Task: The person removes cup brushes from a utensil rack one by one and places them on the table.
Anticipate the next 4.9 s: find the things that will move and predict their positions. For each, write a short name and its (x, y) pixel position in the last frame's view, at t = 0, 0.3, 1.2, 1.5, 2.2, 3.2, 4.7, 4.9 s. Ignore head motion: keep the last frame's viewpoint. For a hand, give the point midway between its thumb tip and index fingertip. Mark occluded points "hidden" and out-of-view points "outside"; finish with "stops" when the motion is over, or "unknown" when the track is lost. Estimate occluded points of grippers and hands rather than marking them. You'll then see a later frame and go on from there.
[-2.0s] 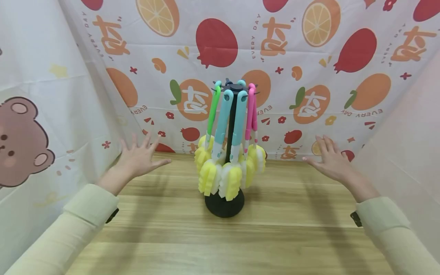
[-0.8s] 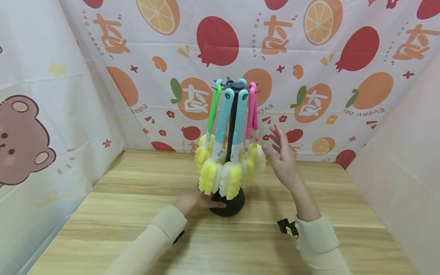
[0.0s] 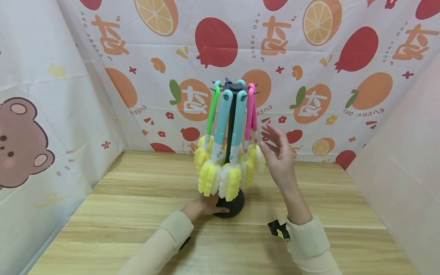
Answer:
pink-handled sponge cup brush: (247, 138) (247, 138) (247, 137) (247, 137) (246, 138) (249, 138) (255, 139) (257, 140)
right hand: (253, 134) (248, 130) (237, 122) (237, 120) (238, 113) (241, 112) (249, 113) (251, 115)

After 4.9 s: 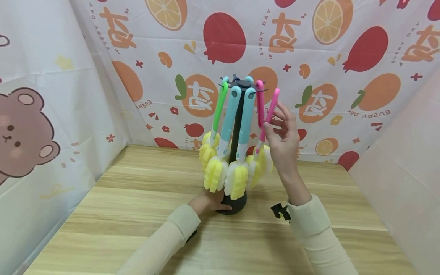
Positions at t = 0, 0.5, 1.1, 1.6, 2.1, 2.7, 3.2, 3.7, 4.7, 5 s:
pink-handled sponge cup brush: (263, 138) (265, 141) (265, 147) (267, 151) (267, 155) (269, 158) (272, 161) (275, 166) (288, 179) (290, 182)
right hand: (259, 113) (263, 117) (264, 123) (265, 127) (266, 131) (266, 134) (269, 138) (272, 141) (283, 150) (284, 152)

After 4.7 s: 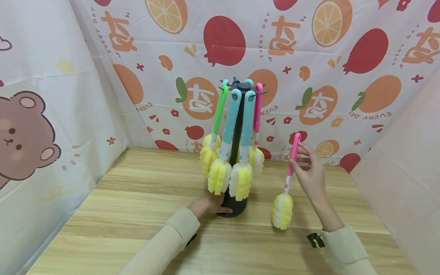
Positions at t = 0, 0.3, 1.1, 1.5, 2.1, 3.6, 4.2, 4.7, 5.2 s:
pink-handled sponge cup brush: (288, 181) (291, 184) (300, 197) (305, 202) (307, 209) (316, 219) (321, 221) stops
right hand: (283, 152) (284, 154) (287, 161) (290, 167) (289, 174) (295, 191) (299, 193) stops

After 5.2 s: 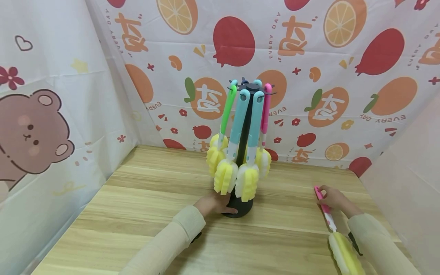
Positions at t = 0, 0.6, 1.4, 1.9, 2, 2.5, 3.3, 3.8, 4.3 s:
right hand: (308, 198) (308, 199) (303, 181) (283, 155) (279, 152) (266, 126) (256, 107) stops

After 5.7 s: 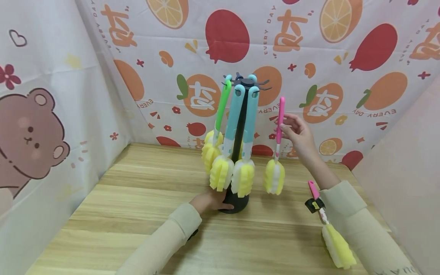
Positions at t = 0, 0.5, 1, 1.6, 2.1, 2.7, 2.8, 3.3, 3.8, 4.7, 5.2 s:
pink-handled sponge cup brush: (278, 147) (286, 157) (293, 171) (299, 182) (299, 190) (302, 198) (303, 199) (307, 205) (306, 207) (307, 212) (307, 213)
right hand: (269, 120) (276, 129) (283, 140) (287, 151) (287, 157) (288, 166) (289, 168) (291, 174) (289, 178) (289, 187) (289, 189)

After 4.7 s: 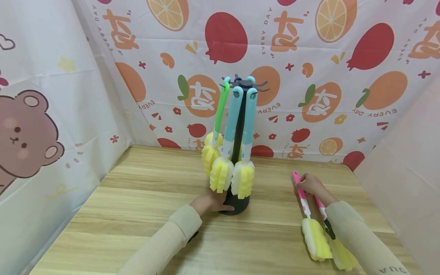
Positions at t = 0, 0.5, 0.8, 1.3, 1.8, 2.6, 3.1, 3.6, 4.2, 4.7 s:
right hand: (289, 186) (289, 188) (289, 190) (289, 191) (289, 191) (288, 191) (289, 191) (289, 190) (291, 177) (282, 130)

